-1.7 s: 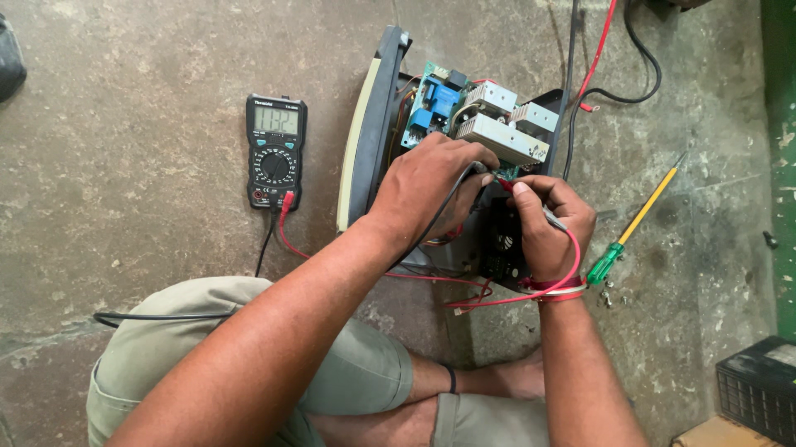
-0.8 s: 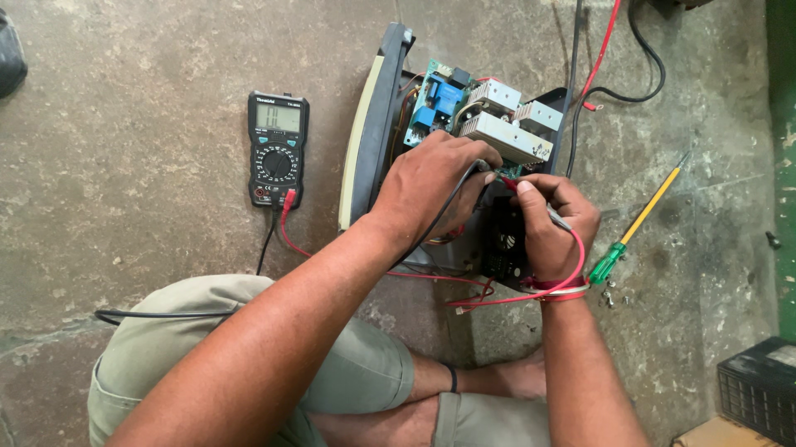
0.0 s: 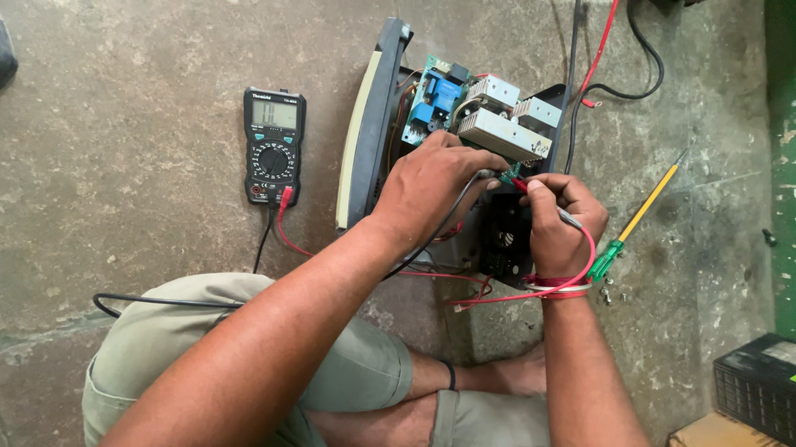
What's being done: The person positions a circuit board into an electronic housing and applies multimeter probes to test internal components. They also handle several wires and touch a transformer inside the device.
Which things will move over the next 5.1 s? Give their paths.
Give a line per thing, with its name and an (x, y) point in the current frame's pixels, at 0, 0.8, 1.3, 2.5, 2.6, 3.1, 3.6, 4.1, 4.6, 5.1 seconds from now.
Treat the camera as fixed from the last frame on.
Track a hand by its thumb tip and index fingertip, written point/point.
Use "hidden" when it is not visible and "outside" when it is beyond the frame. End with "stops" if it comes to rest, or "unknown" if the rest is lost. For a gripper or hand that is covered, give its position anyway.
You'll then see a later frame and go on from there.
black multimeter probe: (490, 174) (490, 172) (490, 172) (491, 170) (491, 170) (490, 167) (491, 158) (505, 147) stops
left hand: (492, 184)/(498, 163) (491, 183)/(498, 164) (492, 182)/(499, 164) (493, 182)/(498, 164) (493, 183)/(498, 164) (494, 179)/(496, 162) (498, 174)/(495, 158) (506, 165)/(492, 151) stops

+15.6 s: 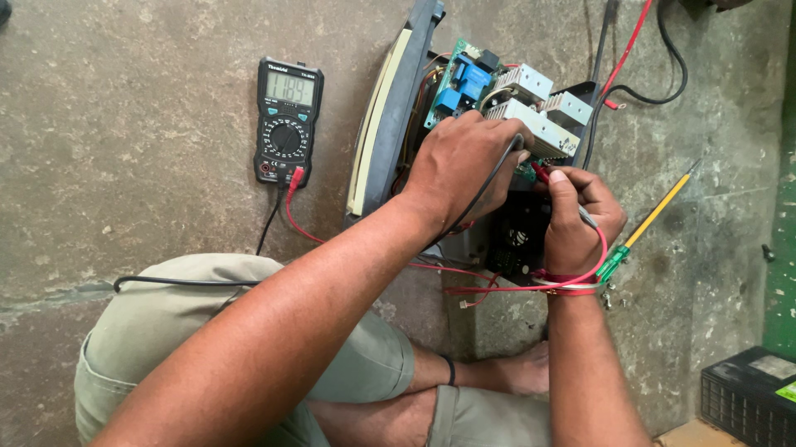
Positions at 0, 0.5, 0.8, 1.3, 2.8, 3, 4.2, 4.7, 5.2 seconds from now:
red multimeter probe: (571, 196) (570, 196) (570, 197) (569, 197) (553, 201) stops
right hand: (559, 176)/(552, 173) (558, 175)/(553, 172) (557, 176)/(552, 171) (557, 175)/(550, 171) (543, 180)/(547, 173) stops

